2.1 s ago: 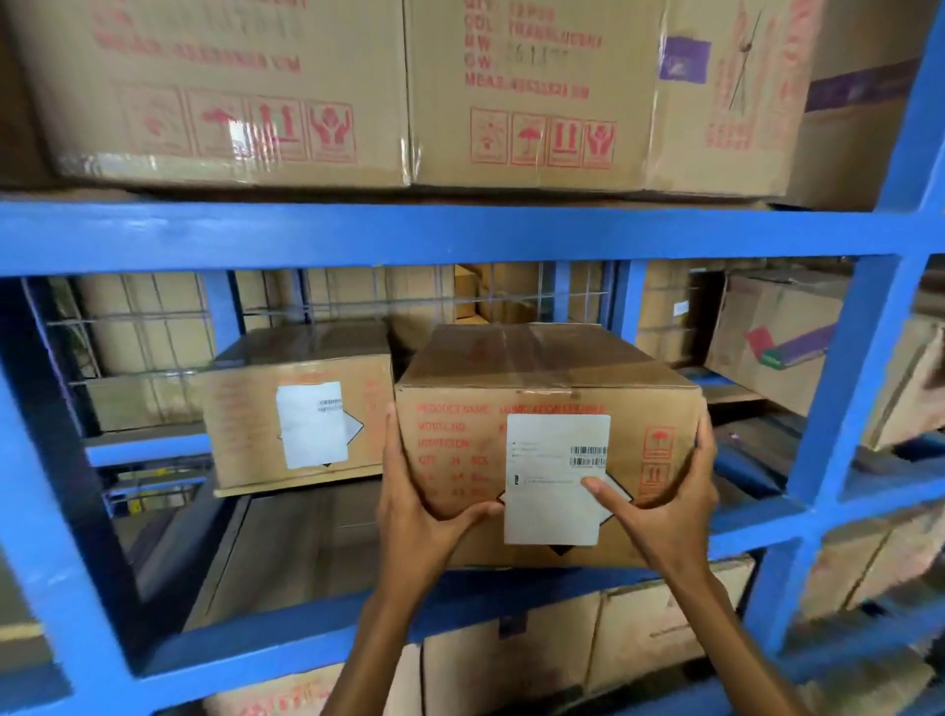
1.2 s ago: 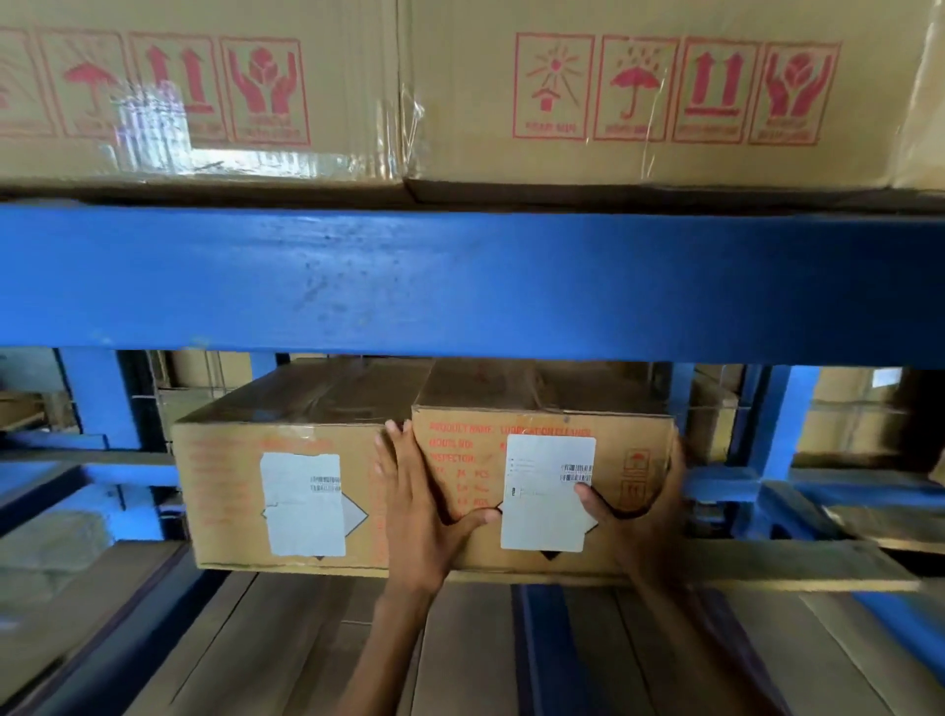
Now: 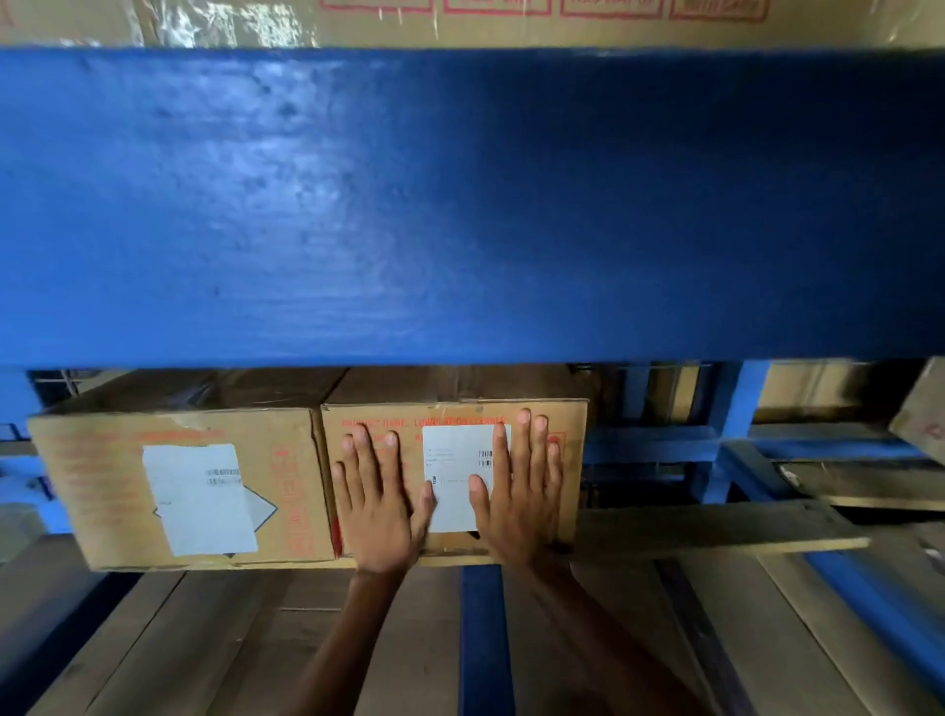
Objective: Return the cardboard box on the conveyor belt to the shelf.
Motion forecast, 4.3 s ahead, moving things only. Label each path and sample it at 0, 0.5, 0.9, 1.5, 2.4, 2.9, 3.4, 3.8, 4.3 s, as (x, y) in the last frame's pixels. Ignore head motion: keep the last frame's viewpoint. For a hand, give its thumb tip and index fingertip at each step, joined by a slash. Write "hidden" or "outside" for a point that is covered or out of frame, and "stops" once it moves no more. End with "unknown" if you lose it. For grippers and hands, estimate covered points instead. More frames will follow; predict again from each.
left hand: (423, 472)/(380, 426) (440, 517)/(396, 461) (646, 649)/(618, 558) unknown
right hand: (476, 469)/(508, 419) (501, 512)/(516, 447) (704, 680)/(719, 614) unknown

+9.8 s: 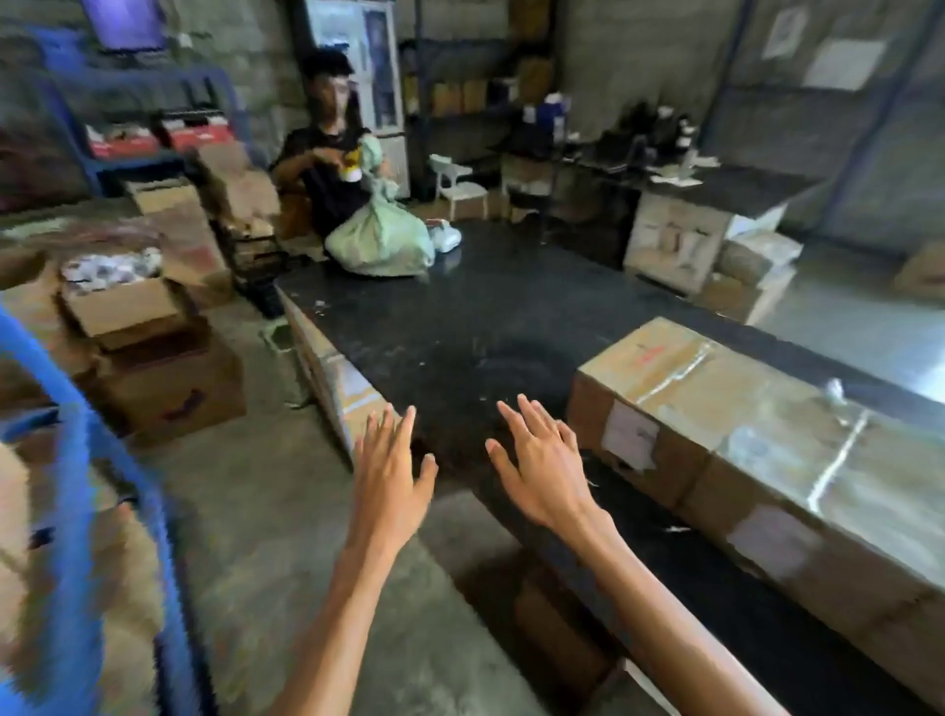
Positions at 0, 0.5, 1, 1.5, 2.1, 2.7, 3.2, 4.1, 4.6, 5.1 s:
brown-taped cardboard box with yellow print and rectangular label: (908, 590) (908, 590) (908, 590) outside outside outside outside (619, 564) hidden hidden
left hand: (427, 451)/(404, 403) (913, 519)/(896, 454) outside outside outside outside outside unknown
right hand: (492, 436)/(504, 397) outside outside outside outside outside outside outside unknown

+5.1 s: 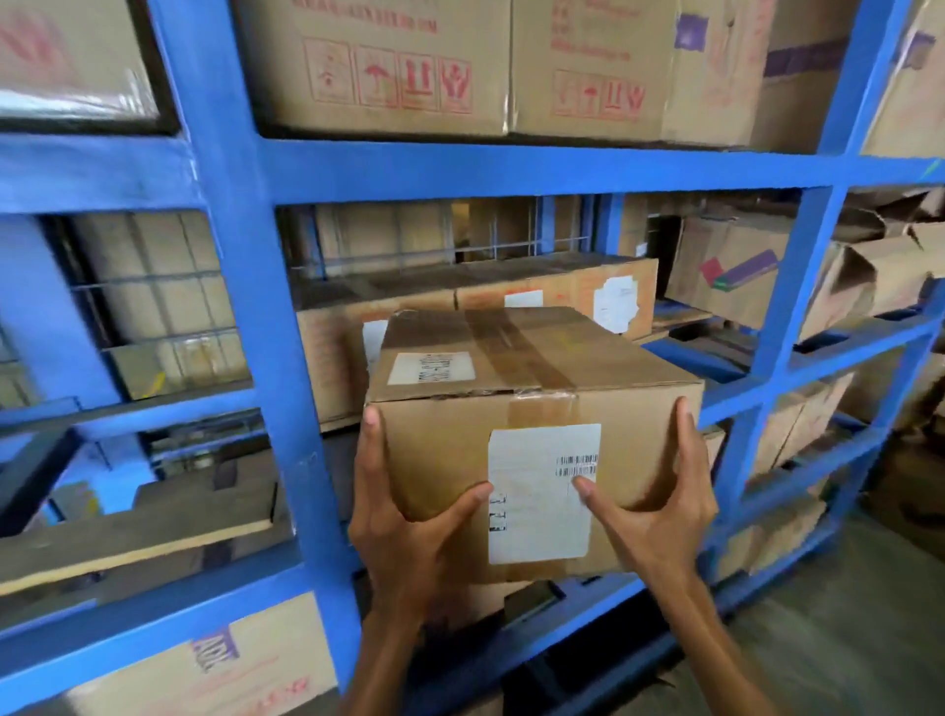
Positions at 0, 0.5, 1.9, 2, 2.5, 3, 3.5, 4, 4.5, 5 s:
brown-taped cardboard box with yellow print and rectangular label: (529, 450) (516, 392) (466, 398) (465, 399) (519, 414) stops
left hand: (489, 487)/(368, 406) (459, 452)/(343, 422) (431, 476)/(403, 442) (430, 474)/(401, 440) (491, 587)/(466, 536) outside unknown
right hand: (581, 476)/(676, 397) (543, 426)/(589, 367) (476, 455)/(500, 408) (474, 453)/(499, 406) (533, 550)/(541, 505) outside unknown

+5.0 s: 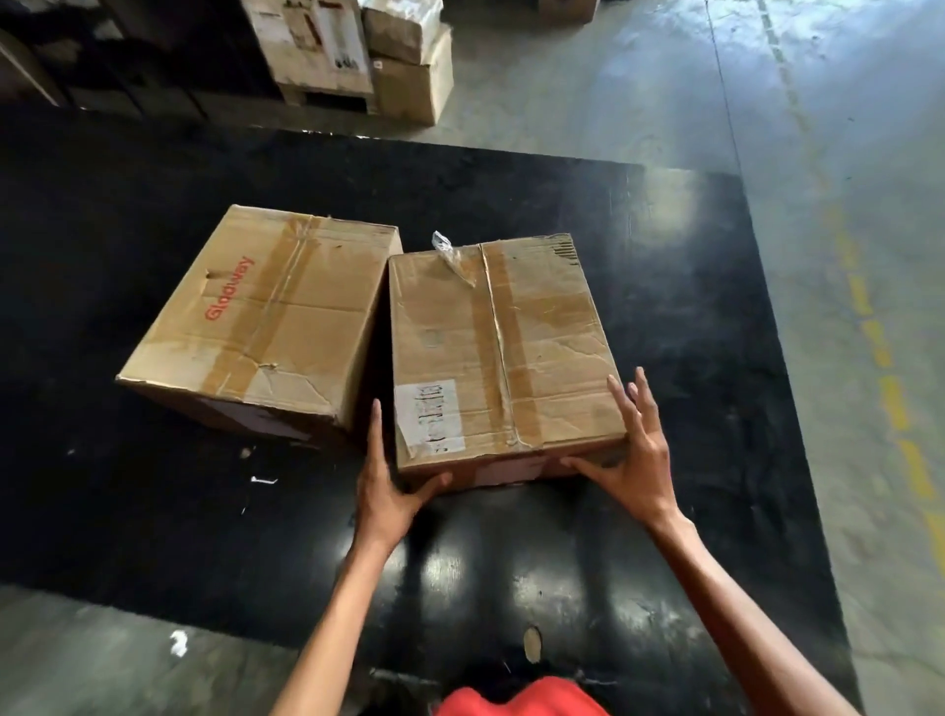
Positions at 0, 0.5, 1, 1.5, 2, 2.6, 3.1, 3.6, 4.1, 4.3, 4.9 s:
cardboard box with yellow print, torn label and loose tape: (502, 362) (510, 361) (550, 319) (220, 296) hidden hidden hidden hidden hidden hidden hidden
left hand: (451, 478)/(378, 405) (471, 476)/(430, 430) (525, 376)/(363, 269) (159, 483)/outside unknown
right hand: (562, 459)/(608, 379) (565, 455)/(645, 369) (620, 354)/(729, 248) (369, 364)/(524, 123) unknown

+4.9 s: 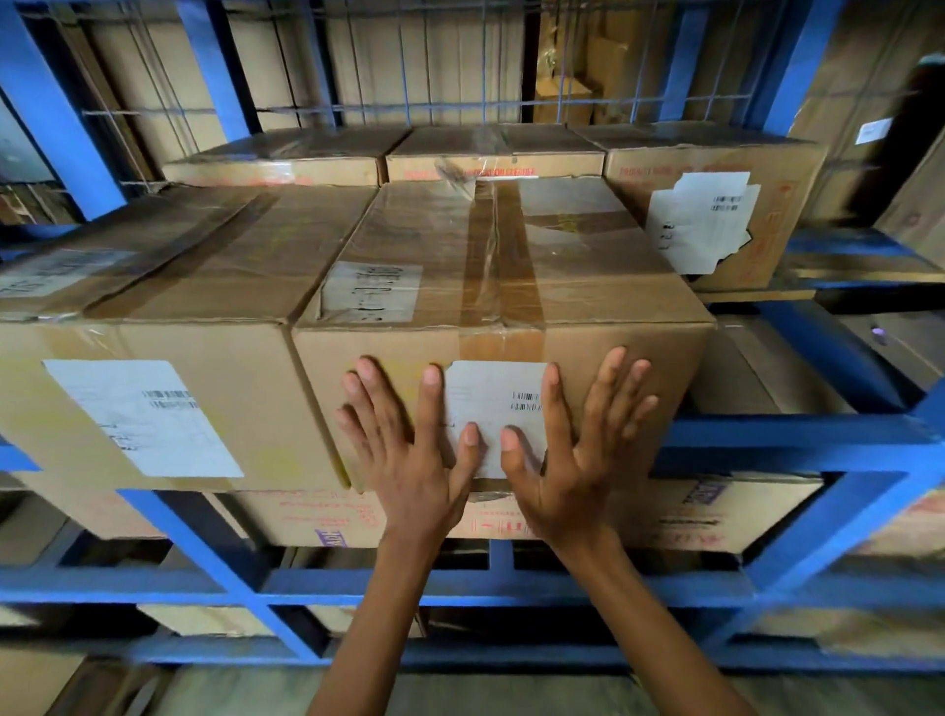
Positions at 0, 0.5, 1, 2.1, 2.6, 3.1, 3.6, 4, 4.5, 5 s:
left hand: (467, 415)/(421, 361) (456, 417)/(420, 364) (498, 556)/(475, 484) unknown
right hand: (515, 418)/(568, 363) (508, 408)/(551, 354) (582, 555)/(610, 503) unknown

